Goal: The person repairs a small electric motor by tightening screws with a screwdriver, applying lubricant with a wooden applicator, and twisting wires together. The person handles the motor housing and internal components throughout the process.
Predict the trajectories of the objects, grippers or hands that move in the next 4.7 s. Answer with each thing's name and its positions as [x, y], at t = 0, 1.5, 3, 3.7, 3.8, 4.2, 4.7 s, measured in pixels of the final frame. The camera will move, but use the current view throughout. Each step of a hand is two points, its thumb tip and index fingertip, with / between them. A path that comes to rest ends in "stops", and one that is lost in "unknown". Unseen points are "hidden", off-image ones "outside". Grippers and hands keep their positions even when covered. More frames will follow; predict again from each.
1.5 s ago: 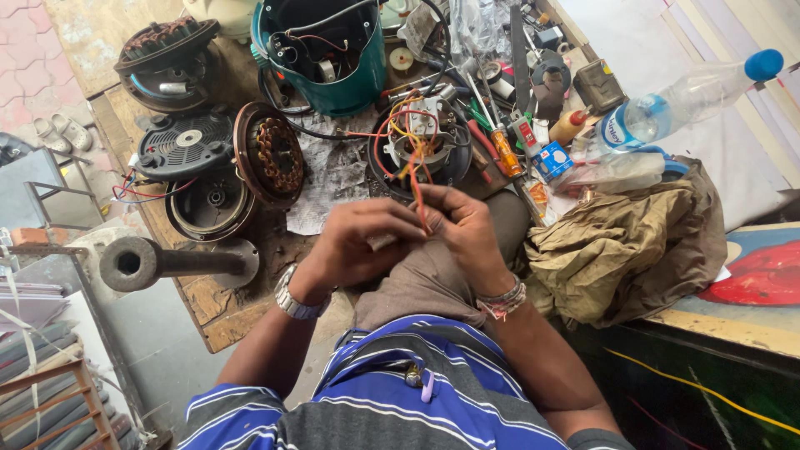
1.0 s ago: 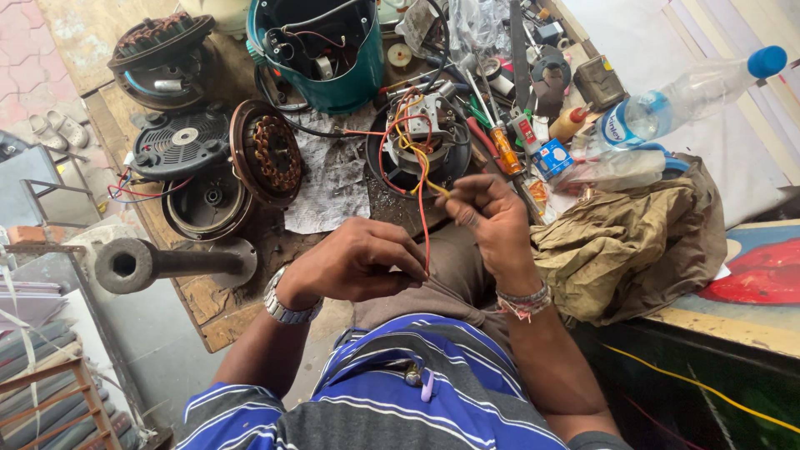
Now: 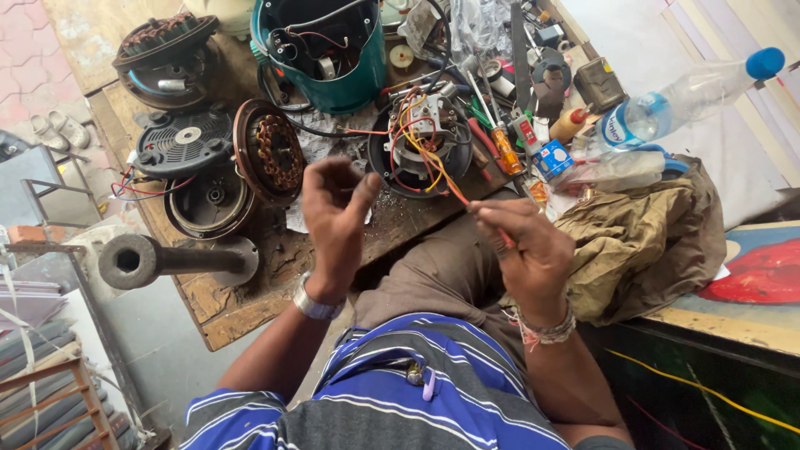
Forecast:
red motor lead wire: [452, 188] [410, 160] [349, 137] stops
red and yellow wire pair: [431, 160] [443, 152] [511, 114] [523, 87] [525, 83] [522, 96] [522, 91]
left hand: [381, 181]/[358, 165] [388, 188]/[405, 154] [323, 122]/[323, 125] [321, 131]/[319, 130] [319, 132]/[318, 131] [314, 131]/[316, 129] [320, 138]/[317, 125]
right hand: [480, 224]/[483, 214] [478, 164]/[466, 148] [608, 118]/[603, 109] [623, 42]/[621, 45] [615, 35]/[616, 40] [601, 83]/[611, 78] [526, 149]/[526, 140]

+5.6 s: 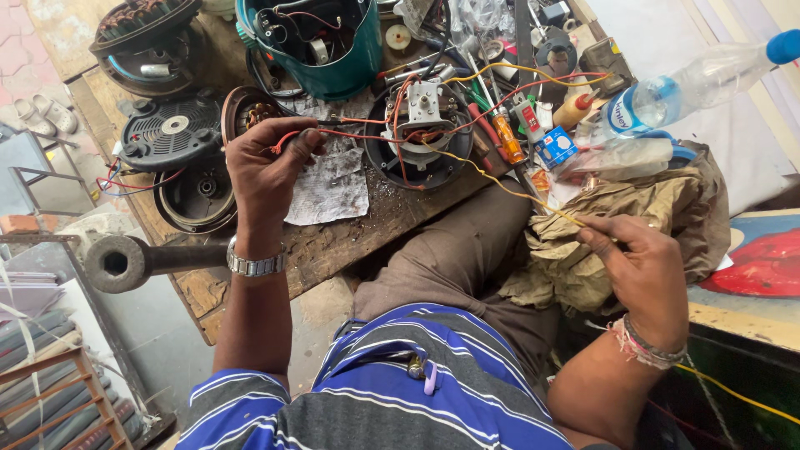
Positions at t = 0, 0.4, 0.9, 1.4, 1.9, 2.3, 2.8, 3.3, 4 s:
red motor lead wire: [344, 134] [342, 132] [351, 129] [388, 117] [394, 116] [383, 115] [362, 124] [374, 133] [383, 140]
red motor lead wire: [405, 180] [405, 180] [405, 180] [405, 180] [405, 180] [405, 180] [405, 180] [419, 168] [417, 173]
yellow motor lead wire: [506, 188] [516, 179] [527, 148] [451, 168] [438, 197] [443, 197] [488, 168] [500, 123] [500, 123]
left hand: [314, 134]/[313, 122] [310, 130]/[308, 118] [310, 128]/[310, 118] [381, 147]/[386, 135] [406, 131]/[409, 134] [402, 131]/[407, 139] [346, 135]/[351, 129] [366, 141]/[371, 129] [388, 186]/[399, 177]
right hand: [581, 232]/[589, 216] [607, 211]/[618, 206] [652, 154]/[638, 147] [472, 116]/[485, 101] [427, 149]/[444, 129] [424, 150]/[440, 132] [581, 114]/[618, 96] [423, 204]/[429, 180] [414, 218]/[413, 202]

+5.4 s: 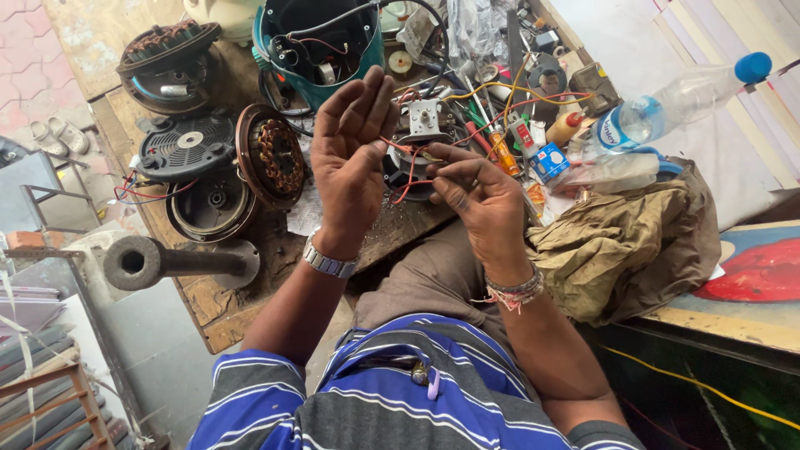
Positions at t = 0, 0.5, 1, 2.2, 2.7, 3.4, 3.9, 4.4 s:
red motor lead wire: [392, 143] [388, 126] [386, 127] [395, 115] [408, 88] [422, 57] [450, 83] [449, 87]
red motor lead wire: [410, 184] [420, 166] [419, 161] [434, 164] [396, 202] [403, 199] stops
left hand: [379, 147]/[357, 82] [420, 166]/[420, 151] [410, 158]/[406, 151] [384, 133]/[382, 128] unknown
right hand: [439, 182]/[441, 171] [451, 158]/[455, 150] [453, 147]/[455, 140] [473, 165]/[481, 158] [405, 256]/[404, 249] [423, 250]/[423, 244] [420, 253]/[422, 246] [420, 258]/[423, 250]

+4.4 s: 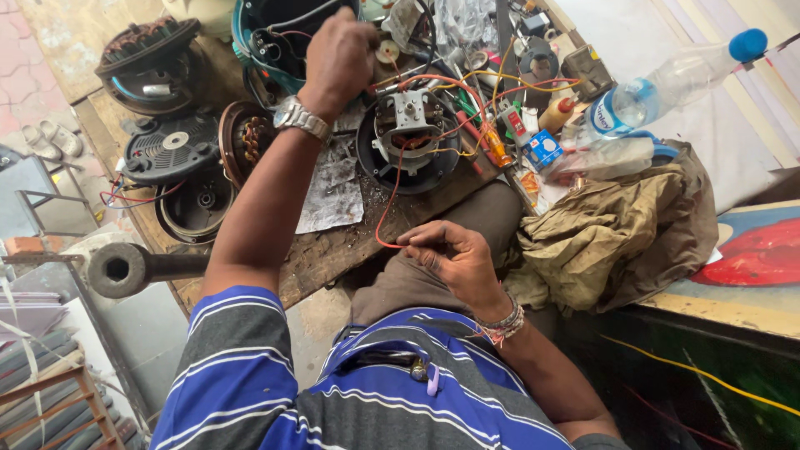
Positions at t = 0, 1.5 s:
red motor lead wire: [392, 198] [432, 173]
left hand: [375, 43]/[378, 39] [426, 168]/[429, 171]
right hand: [412, 254]/[415, 246] [451, 165]/[457, 155]

